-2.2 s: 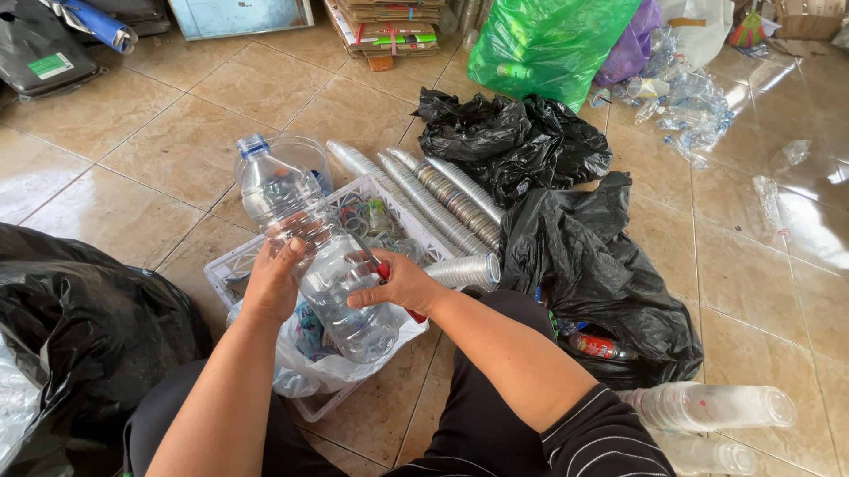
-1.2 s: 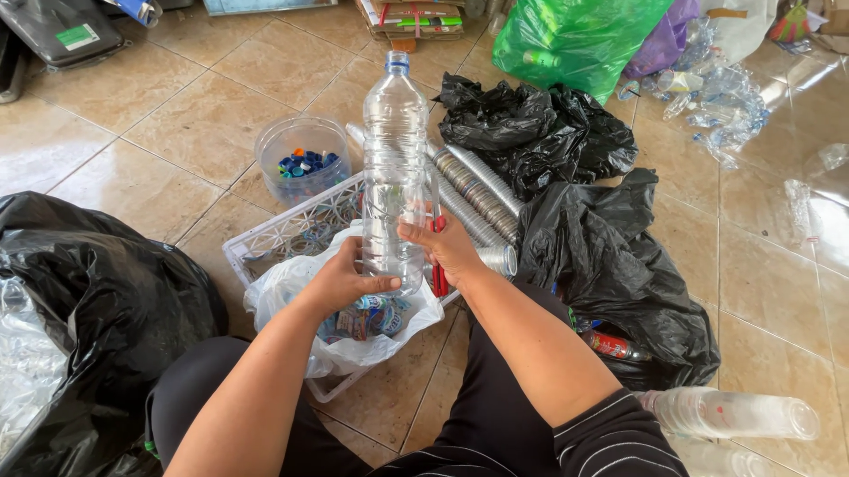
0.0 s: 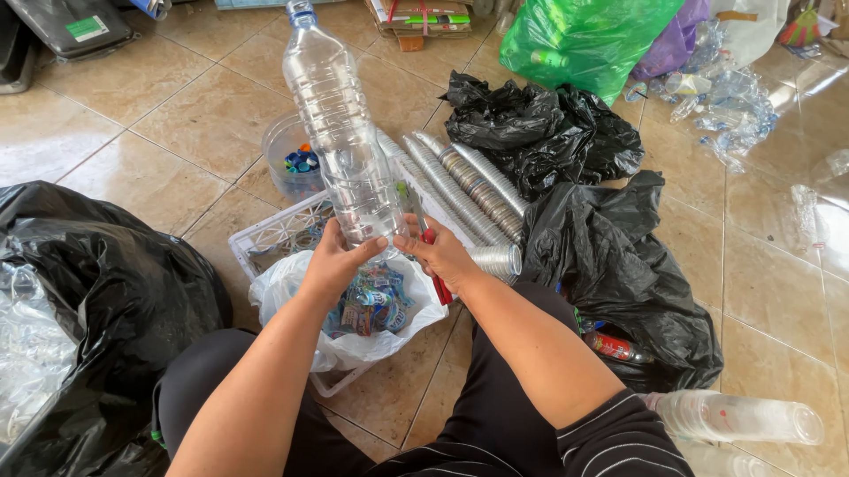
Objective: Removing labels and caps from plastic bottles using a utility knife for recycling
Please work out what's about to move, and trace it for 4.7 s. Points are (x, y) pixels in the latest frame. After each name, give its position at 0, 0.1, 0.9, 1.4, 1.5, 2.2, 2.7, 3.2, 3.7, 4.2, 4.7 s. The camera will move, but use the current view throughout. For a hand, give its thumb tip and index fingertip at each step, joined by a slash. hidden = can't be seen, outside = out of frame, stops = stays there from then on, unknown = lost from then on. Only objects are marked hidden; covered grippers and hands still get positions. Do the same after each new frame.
left hand: (387, 240)/(360, 224) (387, 239)/(360, 223) (389, 243)/(361, 223) (388, 246)/(365, 226) (387, 246)/(365, 227) (394, 252)/(367, 226) stops

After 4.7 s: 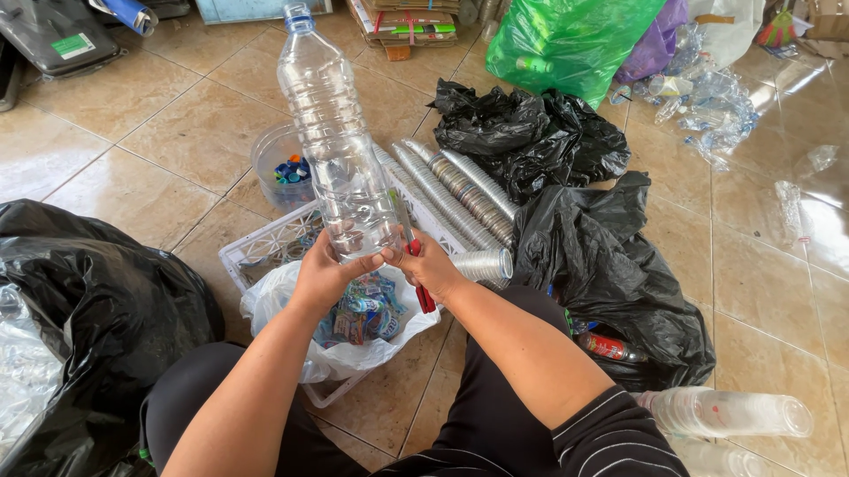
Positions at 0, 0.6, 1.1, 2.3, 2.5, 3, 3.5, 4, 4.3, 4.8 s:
large clear plastic bottle: (334, 140) (335, 142) (336, 140) (340, 142) (340, 144) (339, 144) (347, 144) (339, 145) (347, 146) (352, 141)
red utility knife: (417, 265) (419, 265) (418, 263) (417, 263) (417, 265) (415, 267) (415, 265) (417, 262) (426, 255) (430, 247)
left hand: (387, 262)/(359, 235) (389, 260)/(357, 231) (386, 256)/(358, 236) (387, 256)/(359, 242) (387, 257)/(359, 244) (380, 253)/(355, 247) (378, 251)/(361, 248) (378, 247)/(362, 245) (367, 239)/(350, 233) (365, 237)/(361, 238)
right hand: (388, 254)/(391, 239) (386, 252)/(391, 237) (386, 252)/(392, 239) (387, 250)/(393, 245) (387, 251)/(393, 246) (385, 251)/(392, 247) (384, 248)/(393, 246) (387, 240)/(396, 245) (395, 226)/(398, 225) (404, 223)/(407, 217)

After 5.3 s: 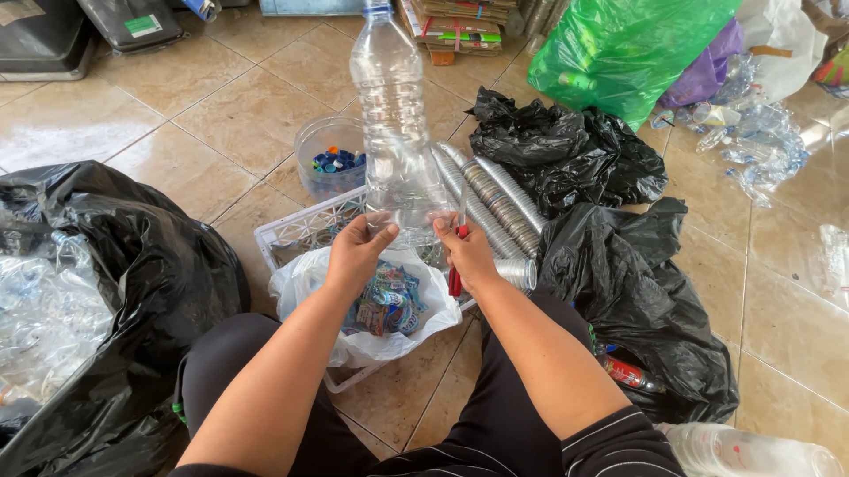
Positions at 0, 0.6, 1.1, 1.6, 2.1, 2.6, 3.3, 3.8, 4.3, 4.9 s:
large clear plastic bottle: (397, 133) (391, 142) (400, 147) (394, 147) (388, 146) (402, 144) (396, 139) (390, 151) (372, 168) (390, 177)
left hand: (396, 228)/(390, 223) (398, 230)/(395, 233) (418, 252)/(393, 228) (416, 240)/(393, 217) (403, 232)/(381, 213) (396, 226)/(383, 213) (389, 225)/(383, 214) (391, 229)/(383, 210) (378, 221)/(373, 217) (384, 231)/(379, 223)
right hand: (435, 223)/(439, 221) (434, 221)/(440, 225) (436, 222)/(444, 233) (430, 221)/(435, 225) (414, 245)/(425, 229) (414, 237)/(427, 237) (422, 220)/(430, 225) (428, 224)/(437, 225) (422, 234)/(430, 232) (419, 235)/(431, 236)

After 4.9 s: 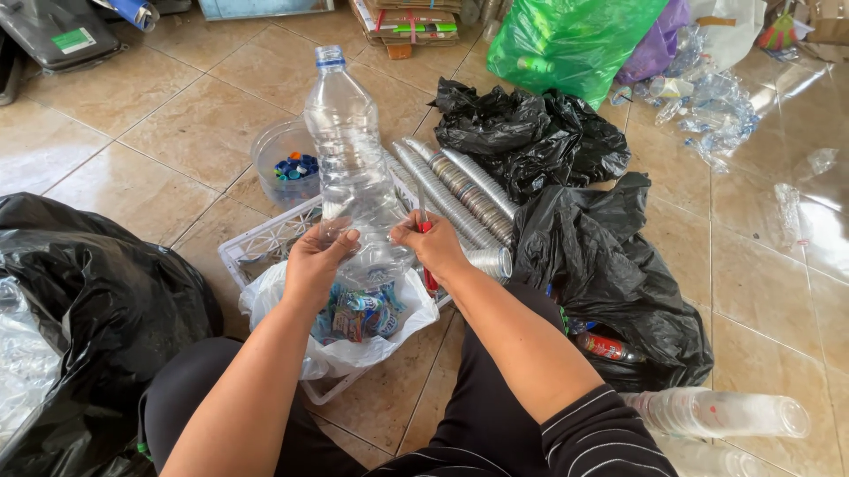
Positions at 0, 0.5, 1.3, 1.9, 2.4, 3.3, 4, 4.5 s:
large clear plastic bottle: (354, 175) (366, 159) (354, 195) (364, 198) (362, 217) (369, 219) (375, 221) (359, 211)
left hand: (354, 230)/(348, 223) (345, 231)/(342, 232) (361, 234)/(350, 233) (372, 241)/(357, 234) (365, 242)/(354, 234) (372, 238)/(361, 233) (383, 257)/(365, 242) (373, 244)/(356, 233)
right hand: (390, 231)/(402, 230) (402, 220)/(411, 221) (379, 245)/(389, 239) (391, 239)/(398, 229) (388, 240)/(398, 238) (388, 245)/(394, 228) (391, 232)/(402, 229) (390, 235)/(400, 232)

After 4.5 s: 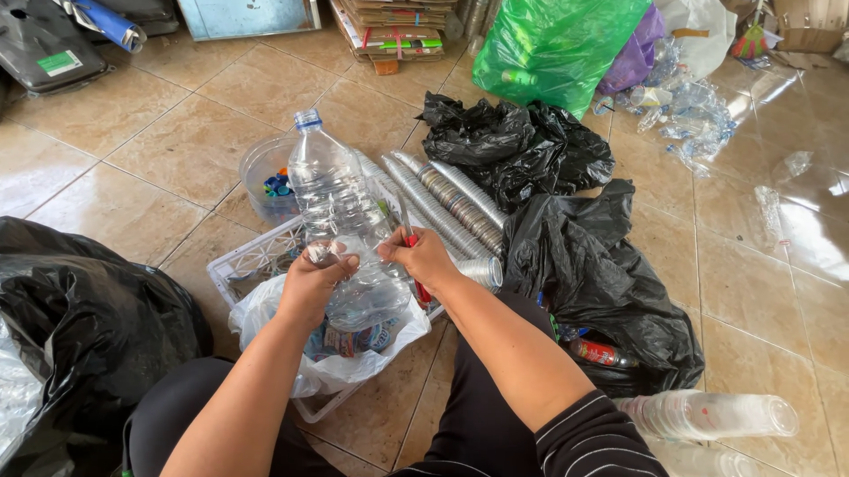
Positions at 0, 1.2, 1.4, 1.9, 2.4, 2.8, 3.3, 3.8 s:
large clear plastic bottle: (345, 228) (327, 226) (320, 218) (332, 222) (343, 235) (359, 236) (367, 231) (355, 251)
left hand: (359, 260)/(342, 250) (343, 251)/(327, 251) (338, 248)/(320, 247) (347, 253)/(327, 245) (357, 270)/(340, 257) (356, 265)/(346, 257) (352, 257)/(344, 251) (340, 251)/(335, 248)
right hand: (376, 250)/(385, 248) (373, 260)/(381, 258) (375, 261)/(382, 261) (375, 251)/(381, 249) (379, 248)/(383, 245) (385, 241)/(391, 243) (396, 239)/(402, 243) (383, 245)/(390, 243)

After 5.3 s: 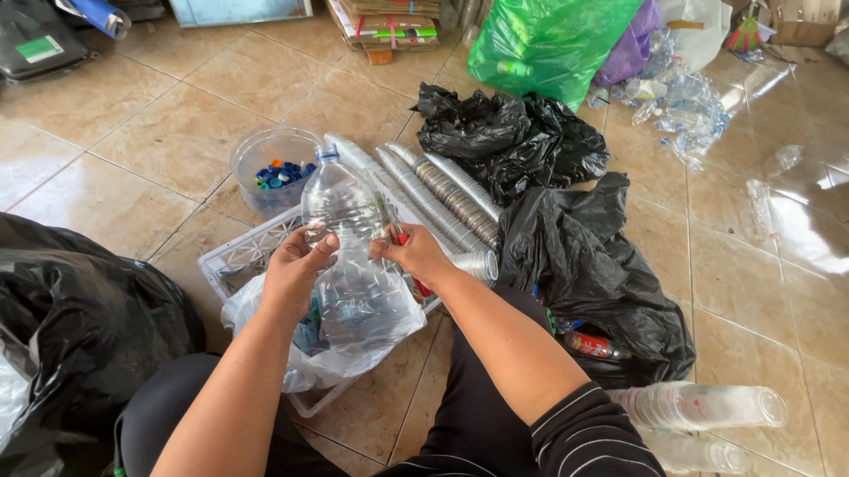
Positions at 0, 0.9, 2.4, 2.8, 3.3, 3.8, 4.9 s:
large clear plastic bottle: (353, 258) (355, 266) (373, 246) (355, 258) (361, 261) (348, 277) (355, 290)
red utility knife: (405, 249) (408, 252) (427, 235) (417, 242) (414, 240) (407, 249) (407, 252)
left hand: (334, 238)/(324, 232) (351, 238)/(335, 240) (356, 242)/(336, 235) (337, 231)/(326, 223) (349, 240)/(329, 225) (344, 239)/(320, 218) (363, 256)/(333, 233)
right hand: (365, 251)/(378, 249) (364, 248)/(376, 239) (391, 225)/(403, 221) (382, 234)/(387, 224) (380, 232)/(390, 226) (369, 250)/(373, 230) (362, 263)/(365, 225)

